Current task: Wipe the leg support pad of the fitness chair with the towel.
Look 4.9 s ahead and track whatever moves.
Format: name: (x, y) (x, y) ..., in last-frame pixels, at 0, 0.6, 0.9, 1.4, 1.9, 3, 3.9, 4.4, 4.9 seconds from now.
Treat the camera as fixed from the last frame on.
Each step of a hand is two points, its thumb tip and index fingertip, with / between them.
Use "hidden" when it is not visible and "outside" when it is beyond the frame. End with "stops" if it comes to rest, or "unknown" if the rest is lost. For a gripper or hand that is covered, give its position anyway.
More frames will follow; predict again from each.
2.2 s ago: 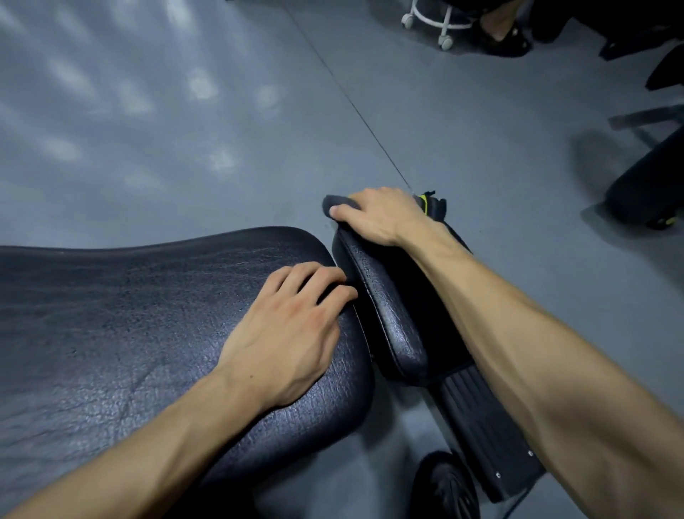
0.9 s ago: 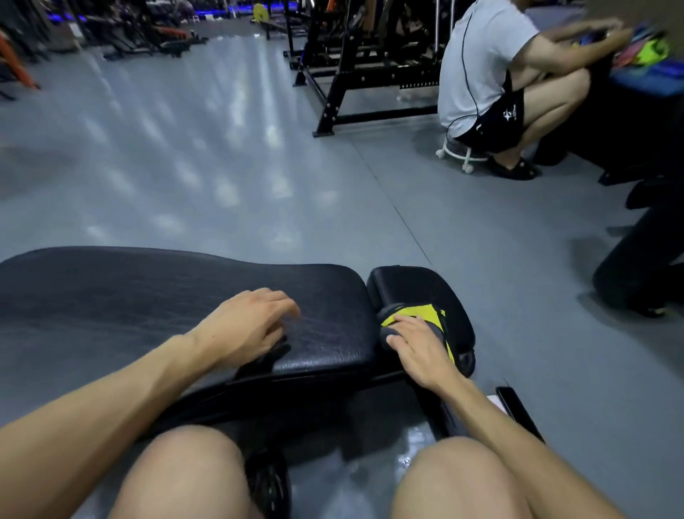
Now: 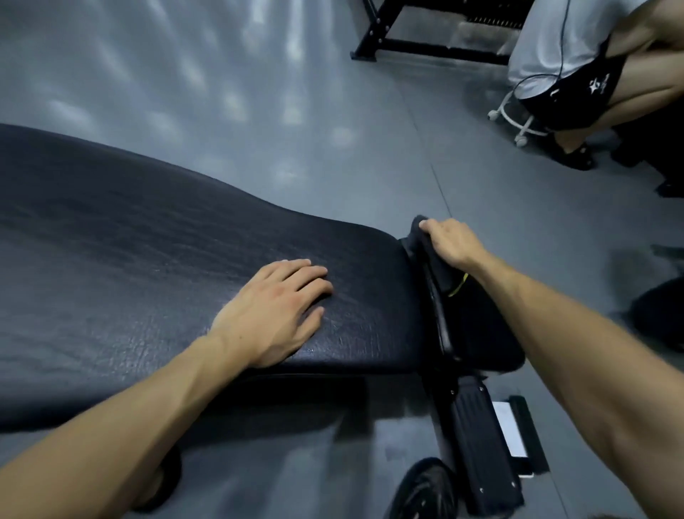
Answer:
dark gray and yellow towel: (438, 260) (442, 283) (453, 318) (467, 296) (392, 247) (290, 218) (179, 179) (201, 188) (200, 181)
left hand: (320, 309)/(326, 291) (317, 310)/(322, 294) (303, 323)/(308, 303) (249, 303)/(255, 280) (252, 296)/(259, 274) (252, 292)/(262, 272) (9, 235)/(45, 214) (4, 237)/(41, 220) outside/(40, 215)
right hand: (429, 218)/(435, 246) (424, 282)/(442, 298) (434, 315)/(449, 343) (497, 257)/(469, 267) (375, 226)/(382, 236) (252, 188)/(270, 212) (125, 155)/(147, 154) (158, 150)/(179, 167) (165, 161)/(196, 178)

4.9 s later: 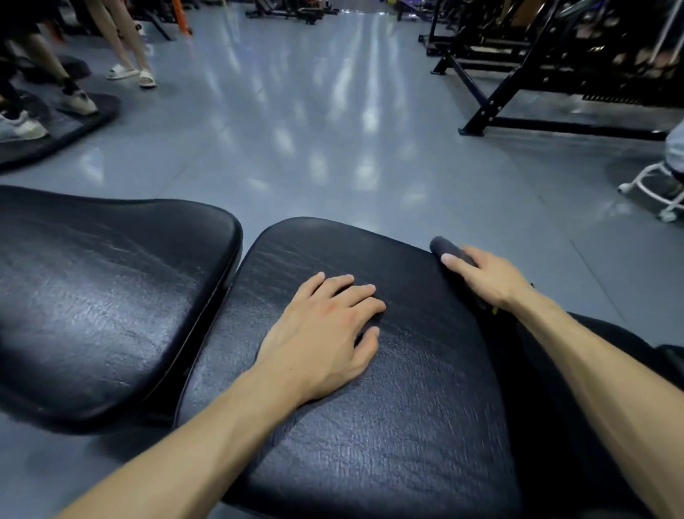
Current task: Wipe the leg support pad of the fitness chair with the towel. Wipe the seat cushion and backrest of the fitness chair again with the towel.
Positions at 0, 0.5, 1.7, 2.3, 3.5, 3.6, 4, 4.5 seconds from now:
dark gray and yellow towel: (466, 273) (467, 275) (304, 222) (272, 227) (162, 357) (242, 258) (216, 199) (192, 208)
left hand: (375, 328)/(378, 307) (374, 327)/(378, 312) (153, 273)/(167, 253) (147, 276)/(163, 256) (132, 278)/(154, 261) (141, 277)/(160, 258) (102, 272)/(132, 260) outside
right hand: (442, 255)/(450, 267) (449, 260)/(449, 261) (272, 207)/(282, 223) (214, 236)/(237, 253) (144, 286)/(161, 309) (271, 181)/(228, 208) (198, 149)/(198, 175) (158, 182)/(172, 200)

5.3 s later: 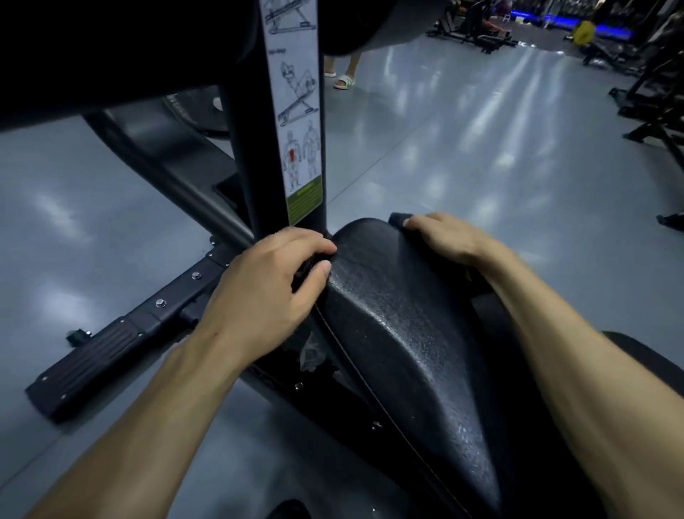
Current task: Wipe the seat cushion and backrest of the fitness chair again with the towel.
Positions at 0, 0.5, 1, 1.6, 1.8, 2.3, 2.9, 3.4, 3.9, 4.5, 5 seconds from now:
dark gray and yellow towel: (436, 248) (376, 239) (339, 258) (417, 404) (397, 374) (441, 432) (512, 517) outside outside outside outside
left hand: (325, 261)/(334, 247) (260, 239)/(289, 226) (216, 252)/(255, 228) (228, 312)/(279, 290) (232, 305)/(282, 285) (300, 333)/(357, 319) (455, 413)/(518, 405) (511, 433)/(578, 430) (593, 462)/(669, 476) (629, 476)/outside (584, 467)/(663, 497)
right hand: (403, 219)/(404, 238) (322, 211)/(340, 229) (248, 311)/(283, 315) outside/(396, 503) (354, 476)/(362, 451) outside outside outside outside outside outside

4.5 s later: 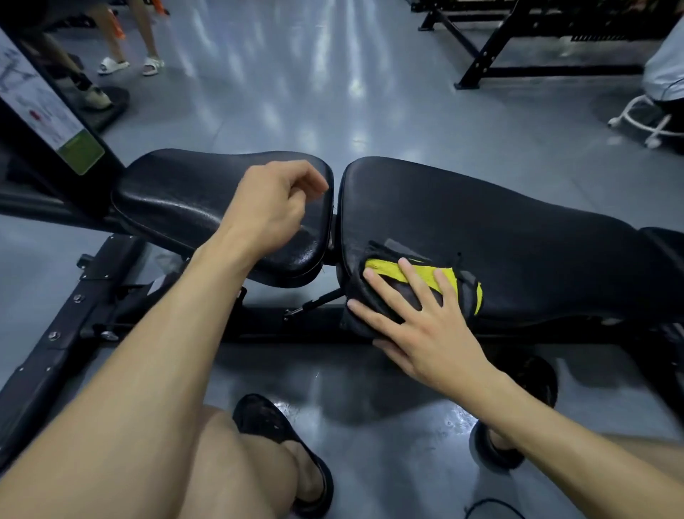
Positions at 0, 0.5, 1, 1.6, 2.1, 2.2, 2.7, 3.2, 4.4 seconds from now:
dark gray and yellow towel: (415, 287) (399, 283) (425, 291) (479, 302) (463, 298) (473, 298) (517, 317) (475, 310) (581, 304)
left hand: (287, 191)/(325, 187) (267, 198)/(307, 193) (267, 191)/(305, 191) (298, 199)/(333, 202) (338, 213)/(376, 217) (348, 215)/(382, 222) (384, 240)/(415, 249) (394, 252)/(423, 262) (506, 270)/(528, 266)
right hand: (382, 337)/(357, 296) (360, 322)/(337, 296) (393, 312)/(351, 294) (434, 327)/(421, 288) (412, 314)/(423, 266) (430, 312)/(453, 268) (521, 299)/(563, 300) (488, 287)/(532, 299) (599, 285)/(641, 307)

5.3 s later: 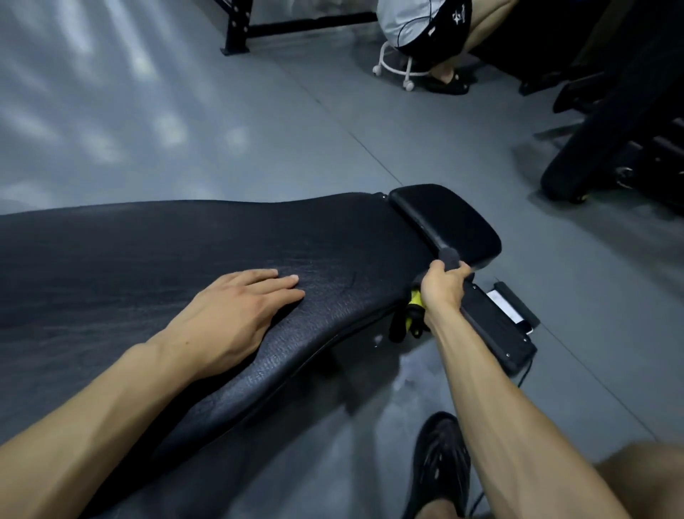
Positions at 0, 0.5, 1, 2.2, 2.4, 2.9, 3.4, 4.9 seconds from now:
dark gray and yellow towel: (427, 291) (567, 211) (533, 279) (492, 221) (439, 224) (434, 232) (439, 224) (432, 197)
left hand: (272, 304)/(300, 292) (306, 325)/(330, 305) (377, 278)/(378, 265) (368, 254)/(373, 245) (366, 253)/(373, 246) (364, 254)/(371, 246) (365, 252)/(372, 244) (363, 258)/(373, 246)
right hand: (442, 267)/(459, 265) (625, 160)/(609, 160) (571, 248)/(572, 247) (503, 206)/(502, 194) (408, 239)/(406, 202) (420, 225)/(435, 217) (429, 207)/(442, 188) (423, 196)/(419, 183)

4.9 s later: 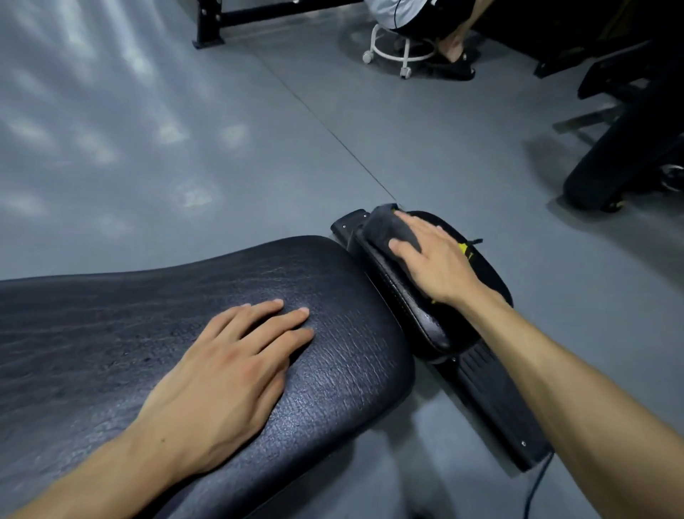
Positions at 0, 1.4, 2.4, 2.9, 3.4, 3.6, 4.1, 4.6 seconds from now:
dark gray and yellow towel: (408, 240) (335, 386) outside outside (138, 499) outside outside (126, 293)
left hand: (281, 368)/(306, 337) (144, 471)/(193, 438) outside unknown
right hand: (393, 242)/(392, 217) (320, 427)/(311, 355) outside outside outside/(96, 429) outside outside (71, 294)/(140, 279)

